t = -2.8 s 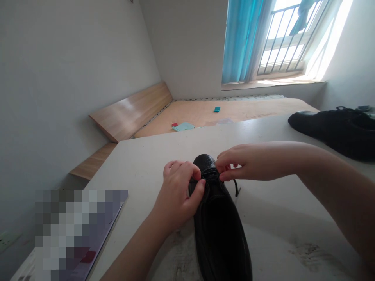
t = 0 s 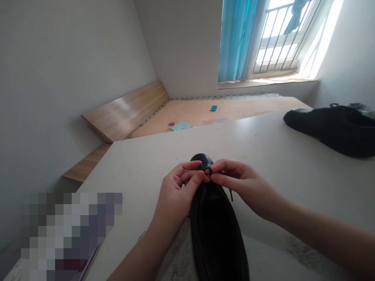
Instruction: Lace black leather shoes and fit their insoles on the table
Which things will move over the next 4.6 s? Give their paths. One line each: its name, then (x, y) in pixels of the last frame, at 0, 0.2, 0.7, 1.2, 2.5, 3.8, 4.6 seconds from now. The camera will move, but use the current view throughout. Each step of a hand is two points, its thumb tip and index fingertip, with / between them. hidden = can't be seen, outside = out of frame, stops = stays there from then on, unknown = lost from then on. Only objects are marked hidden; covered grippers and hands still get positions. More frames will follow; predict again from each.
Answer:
left hand: (207, 170)/(202, 165) (208, 169)/(208, 166) (215, 177)/(215, 172) (212, 172)/(212, 185) (207, 180)/(213, 176) (196, 182)/(201, 187) (204, 180)/(192, 193)
right hand: (209, 176)/(209, 174) (209, 178)/(209, 176) (207, 180)/(216, 175) (212, 175)/(215, 177) (207, 181)/(210, 182) (214, 164)/(218, 171) (216, 167)/(223, 180)

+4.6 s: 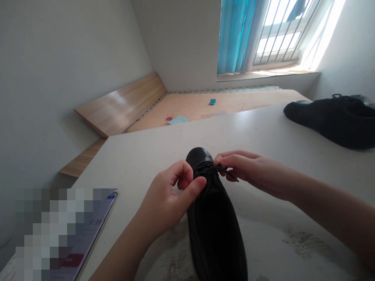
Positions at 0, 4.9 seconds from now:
black leather shoe: (214, 212) (327, 136)
left hand: (201, 174)/(189, 188) (191, 173)/(198, 164)

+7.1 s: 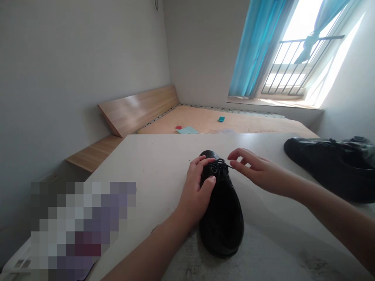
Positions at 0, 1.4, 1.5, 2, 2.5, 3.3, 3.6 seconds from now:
black shoelace: (219, 167) (216, 172) (209, 174) (217, 168) (219, 171) (215, 169) (218, 170)
left hand: (211, 177)/(213, 161) (210, 162)/(202, 188) (181, 147)/(178, 175) (176, 141)/(180, 170) (208, 175)/(209, 171) (208, 167)/(209, 173) (208, 166)/(208, 174)
right hand: (228, 161)/(229, 164) (223, 181)/(218, 180) (225, 187)/(220, 182) (238, 142)/(240, 161) (259, 186)/(251, 190) (220, 166)/(224, 173) (218, 166)/(230, 178)

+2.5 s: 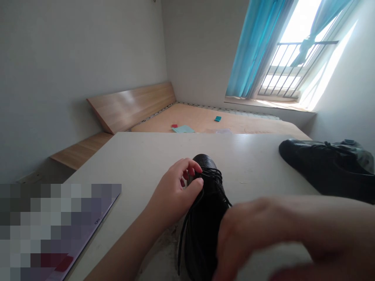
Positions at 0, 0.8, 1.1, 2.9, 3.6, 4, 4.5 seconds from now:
black leather shoe: (205, 215) (210, 217) (215, 218) (215, 218) (218, 223) stops
black shoelace: (210, 178) (207, 173) (210, 175) (216, 181) (210, 173) (213, 169) (227, 158)
left hand: (199, 179)/(200, 175) (199, 170)/(200, 177) (199, 169)/(199, 178) (189, 164)/(187, 174) (201, 177)/(200, 185) stops
right hand: (254, 198)/(245, 200) (212, 170)/(216, 178) (210, 170)/(222, 183) unknown

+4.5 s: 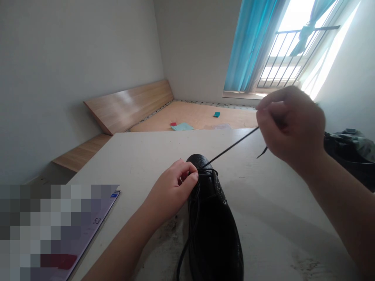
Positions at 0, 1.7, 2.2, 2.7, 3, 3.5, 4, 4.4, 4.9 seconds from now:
black shoelace: (223, 153) (219, 197) (206, 193) (197, 191) (205, 171) (205, 168) (206, 162) (193, 148) (212, 168)
left hand: (197, 173)/(196, 181) (204, 207)/(214, 187) unknown
right hand: (258, 116)/(259, 118) (227, 176)/(231, 186) (216, 160)/(211, 164) (208, 171)/(212, 175) (205, 164)/(216, 171) (219, 168)/(235, 165) (233, 128)/(241, 139) (218, 153)/(202, 147) (233, 130)/(233, 163)

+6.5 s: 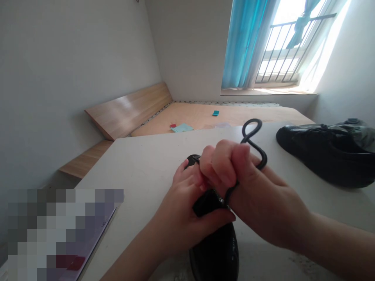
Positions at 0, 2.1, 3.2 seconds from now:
black shoelace: (249, 143) (139, 149) (135, 158)
left hand: (232, 208)/(227, 195) (152, 155)/(148, 152) (191, 180)/(198, 182)
right hand: (239, 146)/(231, 192) (209, 169)/(203, 177) (212, 188)/(200, 193)

